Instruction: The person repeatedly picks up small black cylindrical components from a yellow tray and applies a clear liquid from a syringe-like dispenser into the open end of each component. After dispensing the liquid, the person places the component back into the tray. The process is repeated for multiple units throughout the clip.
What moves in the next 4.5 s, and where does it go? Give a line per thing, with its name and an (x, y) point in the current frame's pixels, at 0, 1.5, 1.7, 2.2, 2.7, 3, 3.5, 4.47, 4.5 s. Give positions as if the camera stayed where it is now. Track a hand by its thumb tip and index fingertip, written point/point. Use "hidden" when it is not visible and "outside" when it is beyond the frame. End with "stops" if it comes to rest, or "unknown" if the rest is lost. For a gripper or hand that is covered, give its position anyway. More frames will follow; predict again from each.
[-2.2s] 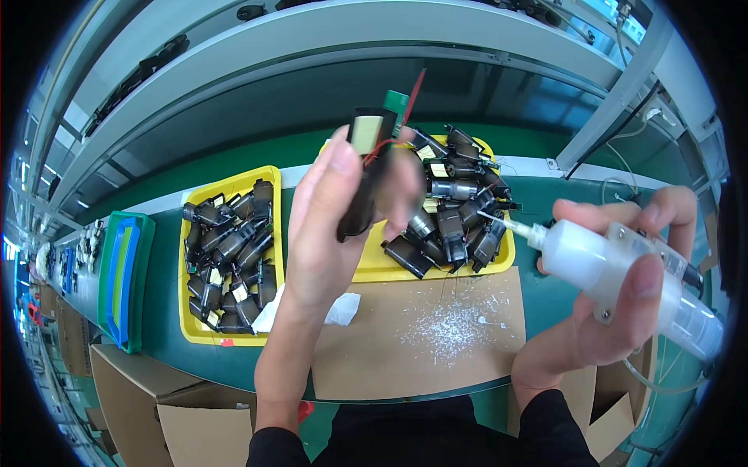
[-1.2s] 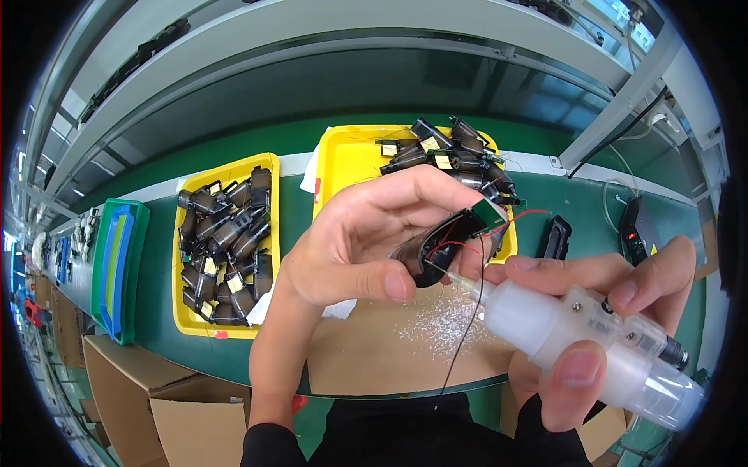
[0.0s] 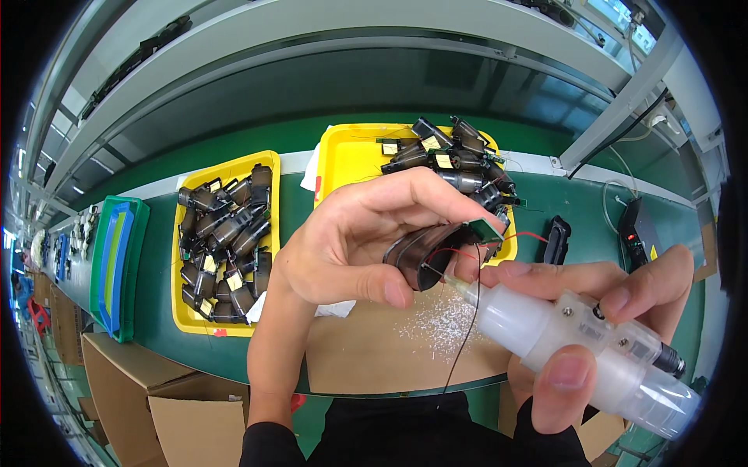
white syringe glue dispenser: (581, 353) (571, 366) (580, 364) (609, 340) (625, 321) (632, 321) (642, 320) (619, 336) (616, 336)
black cylindrical component with wires: (432, 251) (410, 262) (382, 238) hidden hidden hidden hidden hidden hidden
black cylindrical component with wires: hidden hidden hidden hidden (365, 123) (315, 115) (387, 143) (408, 202) (411, 207)
left hand: (402, 320)/(469, 210) (399, 344)/(460, 237) (384, 294)/(426, 201) (325, 173)/(327, 146) (367, 142)/(366, 115) (298, 119)/(301, 91) (346, 120)/(413, 131) (381, 156)/(456, 144) (380, 165)/(463, 151)
right hand: (562, 365)/(621, 289) (553, 391)/(619, 298) (596, 354)/(626, 288) (618, 310)/(638, 266) (640, 295)/(650, 253) (651, 290)/(658, 250) (659, 295)/(667, 251) (640, 323)/(644, 262) (642, 322)/(645, 263)

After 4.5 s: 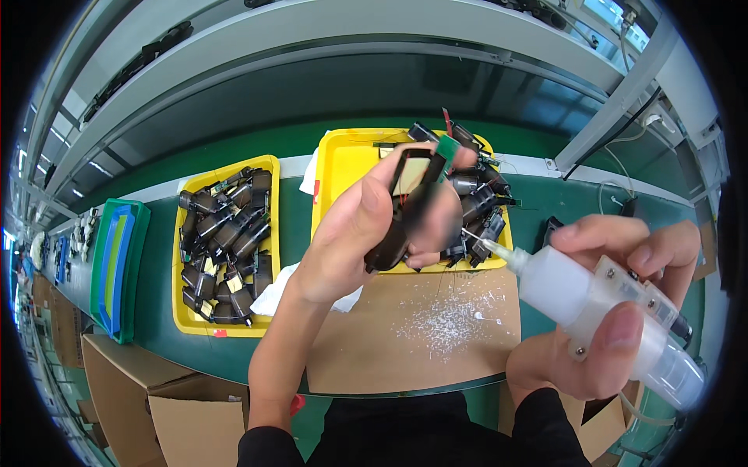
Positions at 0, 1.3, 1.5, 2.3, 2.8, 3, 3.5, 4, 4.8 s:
white syringe glue dispenser: (605, 321) (561, 341) (562, 344) (560, 351) (558, 350) (558, 354) (571, 350) (576, 275) (590, 253)
black cylindrical component with wires: (406, 204) (417, 259) (416, 260) (409, 266) (405, 266) (402, 267) (408, 259) (194, 208) hidden
left hand: (375, 164)/(456, 152) (396, 318)/(475, 231) (392, 325)/(477, 233) (404, 322)/(466, 239) (381, 336)/(468, 240) (380, 344)/(466, 242) (394, 321)/(474, 229) (254, 208)/(239, 182) (400, 211)/(399, 200)
right hand: (628, 304)/(633, 252) (532, 329)/(603, 267) (531, 336)/(604, 270) (533, 337)/(604, 276) (531, 337)/(598, 275) (530, 341)/(601, 278) (572, 334)/(609, 269) (611, 252)/(614, 237) (600, 211)/(594, 209)

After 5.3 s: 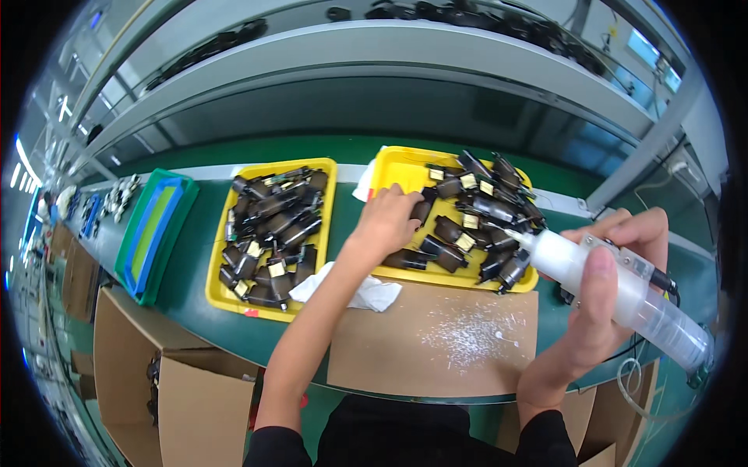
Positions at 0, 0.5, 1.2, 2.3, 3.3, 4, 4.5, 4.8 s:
white syringe glue dispenser: (614, 292) (612, 290) (597, 258) (580, 256) (545, 269) (570, 306) stops
black cylindrical component with wires: (422, 208) (427, 199) (461, 206) (456, 224) (375, 156) (455, 228) (447, 236) (449, 237)
left hand: (418, 221)/(416, 200) (420, 213)/(413, 196) (459, 227)/(465, 196) (460, 243)/(467, 213) (347, 114)/(420, 109) (418, 240)/(482, 226) (422, 255)/(484, 223) (424, 276)/(489, 224)
right hand: (595, 246)/(615, 233) (593, 243)/(609, 227) (507, 221)/(520, 212) (491, 221)/(504, 219) (473, 252)/(505, 235) (572, 284)/(596, 259) (559, 280)/(593, 256) (558, 284)/(595, 260)

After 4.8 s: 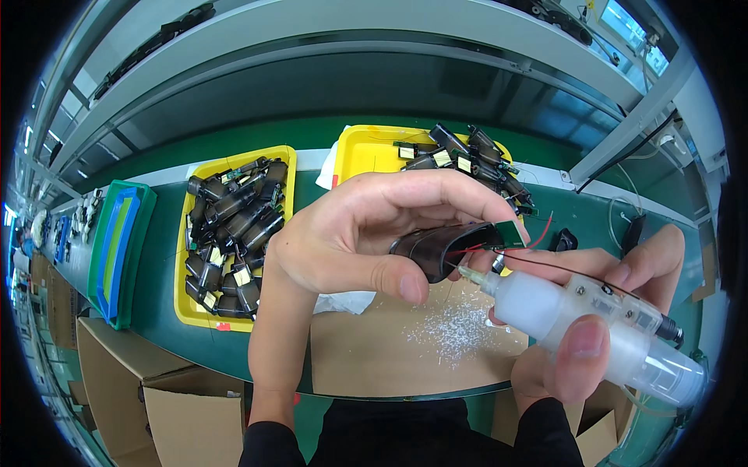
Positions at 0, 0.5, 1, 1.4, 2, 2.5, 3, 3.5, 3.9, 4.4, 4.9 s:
white syringe glue dispenser: (596, 333) (577, 358) (581, 353) (584, 356) (584, 356) (585, 355) (584, 365) (617, 355) (623, 349) (628, 340) (620, 333)
black cylindrical component with wires: (442, 249) (436, 252) (435, 253) (435, 255) (428, 256) (431, 256) (419, 258) (236, 186) hidden hidden hidden
black cylindrical component with wires: (344, 217) (344, 217) (344, 217) (344, 217) (344, 217) (344, 217) (344, 217) (344, 217) (377, 198) (464, 215) (474, 238)
left hand: (416, 317)/(487, 221) (415, 337)/(483, 231) (413, 334)/(483, 233) (411, 335)/(483, 237) (409, 332)/(481, 235) (405, 336)/(483, 236) (397, 326)/(483, 227) (255, 190)/(248, 169) (378, 211)/(363, 197) (431, 169)/(480, 152) (430, 241)/(494, 189)
right hand: (595, 321)/(616, 264) (556, 340)/(615, 288) (553, 347)/(612, 283) (562, 348)/(618, 286) (560, 338)/(609, 286) (566, 340)/(608, 287) (598, 380)/(622, 295) (644, 343)/(648, 277) (637, 327)/(644, 275) (642, 310)/(634, 265) (625, 296)/(622, 256)

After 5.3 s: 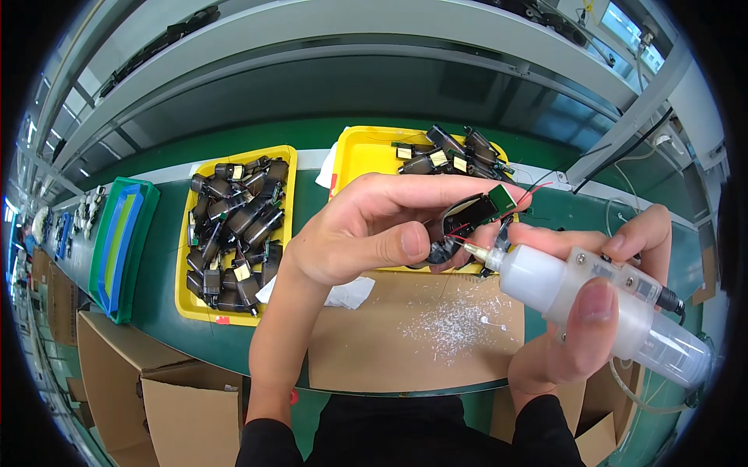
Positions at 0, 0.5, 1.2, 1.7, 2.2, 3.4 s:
white syringe glue dispenser: (602, 311) (596, 313) (597, 319) (595, 323) (594, 324) (617, 300)
black cylindrical component with wires: (456, 225) (446, 236) (448, 240) (443, 244) (442, 246) hidden
left hand: (423, 241)/(487, 190) (426, 260)/(491, 190) (430, 263)/(486, 202) (436, 261)/(486, 205) (418, 269)/(500, 211) (375, 246)/(386, 217)
right hand: (600, 276)/(603, 244) (596, 281)/(602, 249) (595, 287)/(605, 256) (591, 296)/(612, 257) (599, 296)/(615, 258) (620, 257)/(617, 234)

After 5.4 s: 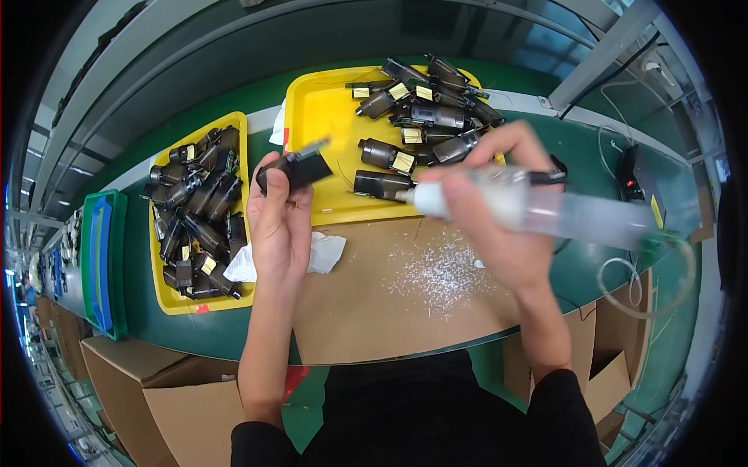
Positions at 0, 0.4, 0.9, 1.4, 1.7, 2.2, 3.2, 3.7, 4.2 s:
white syringe glue dispenser: (532, 208) (479, 232) (475, 276) (473, 282) (470, 303) (475, 315) (477, 310) (473, 309) (500, 313)
black cylindrical component with wires: (294, 172) (312, 185) (370, 238) (376, 243) (372, 248) (374, 253) (376, 259) (373, 259) (355, 235)
left hand: (259, 174)/(280, 157) (284, 174)/(329, 147) (340, 235)/(401, 207) (349, 249)/(400, 213) (352, 265)/(395, 225) (349, 272)/(398, 232) (354, 279)/(400, 239) (352, 280)/(399, 239) (335, 257)/(369, 211)
right hand: (456, 172)/(484, 160) (413, 219)/(437, 207) (449, 257)/(493, 227) (425, 263)/(478, 232) (421, 285)/(477, 251) (422, 300)/(479, 264) (430, 290)/(481, 261) (430, 290)/(481, 260) (483, 310)/(515, 256)

